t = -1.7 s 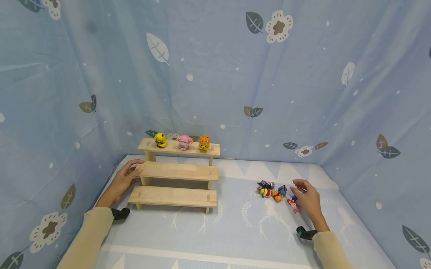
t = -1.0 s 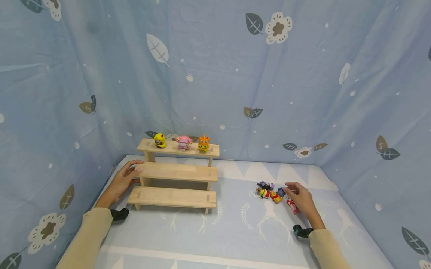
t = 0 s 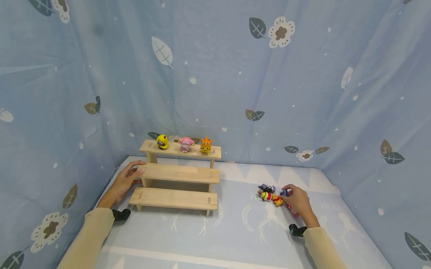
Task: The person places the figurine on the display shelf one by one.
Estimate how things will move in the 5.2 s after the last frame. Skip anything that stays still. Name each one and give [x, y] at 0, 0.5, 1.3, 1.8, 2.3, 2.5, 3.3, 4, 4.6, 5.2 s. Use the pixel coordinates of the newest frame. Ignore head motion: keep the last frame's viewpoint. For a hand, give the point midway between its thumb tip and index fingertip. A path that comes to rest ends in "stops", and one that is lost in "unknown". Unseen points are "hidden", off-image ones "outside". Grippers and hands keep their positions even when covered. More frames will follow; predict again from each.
dark blue and white figurine: [286, 193] [289, 190] [285, 193] [287, 195] [290, 190] [287, 189] [266, 181] [246, 174] [231, 171] [218, 170]
right hand: [280, 195] [283, 188] [279, 194] [280, 195] [285, 190] [282, 189] [261, 182] [244, 175] [229, 171] [216, 170]

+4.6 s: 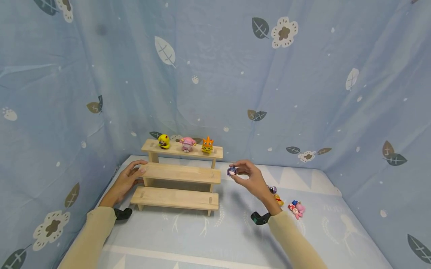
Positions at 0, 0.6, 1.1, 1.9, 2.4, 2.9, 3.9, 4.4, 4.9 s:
dark blue and white figurine: [232, 171] [219, 170] [206, 171] [186, 172] [175, 170] [164, 168] [157, 169] stops
right hand: [230, 171] [217, 170] [204, 170] [184, 171] [172, 171] [160, 169] [152, 171] [152, 169] [165, 167]

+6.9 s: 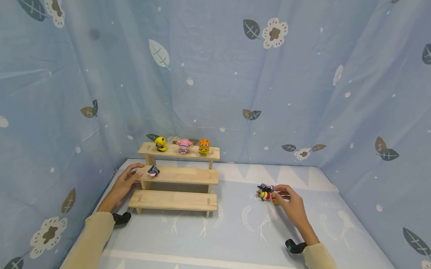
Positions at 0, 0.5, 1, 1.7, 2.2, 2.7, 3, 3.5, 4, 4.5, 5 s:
pink-hooded white and purple figurine: [297, 204] [298, 204] [298, 204] [295, 207] [293, 208] [293, 205] [293, 201] [293, 202] [284, 200] stops
right hand: [273, 191] [289, 203] [293, 205] [293, 209] [292, 212] [290, 208] [290, 204] [295, 204] [288, 201] [281, 203] [279, 201]

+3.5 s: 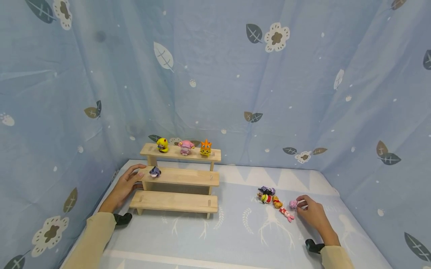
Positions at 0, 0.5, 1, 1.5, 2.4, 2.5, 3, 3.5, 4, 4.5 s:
pink-hooded white and purple figurine: [294, 205] [285, 203] [284, 203] [284, 203] [283, 204] [284, 204] [287, 203] [287, 198] [277, 192] [267, 186]
right hand: [296, 207] [288, 203] [282, 206] [279, 204] [278, 206] [279, 205] [283, 203] [282, 196] [274, 191] [263, 186]

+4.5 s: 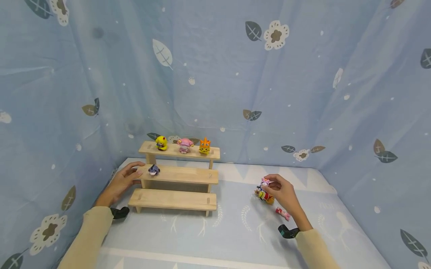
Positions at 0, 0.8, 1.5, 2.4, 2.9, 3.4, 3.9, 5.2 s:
pink-hooded white and purple figurine: [265, 184] [249, 179] [236, 178] [218, 174] [207, 173] [197, 173] [185, 173] [179, 171]
right hand: [261, 184] [246, 178] [233, 177] [215, 173] [204, 171] [194, 172] [183, 171] [180, 169]

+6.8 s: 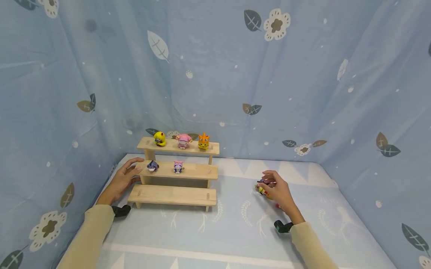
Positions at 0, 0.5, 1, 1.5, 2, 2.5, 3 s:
right hand: [259, 179] [261, 188] [258, 191] [262, 189] [263, 187] [258, 191] [260, 190]

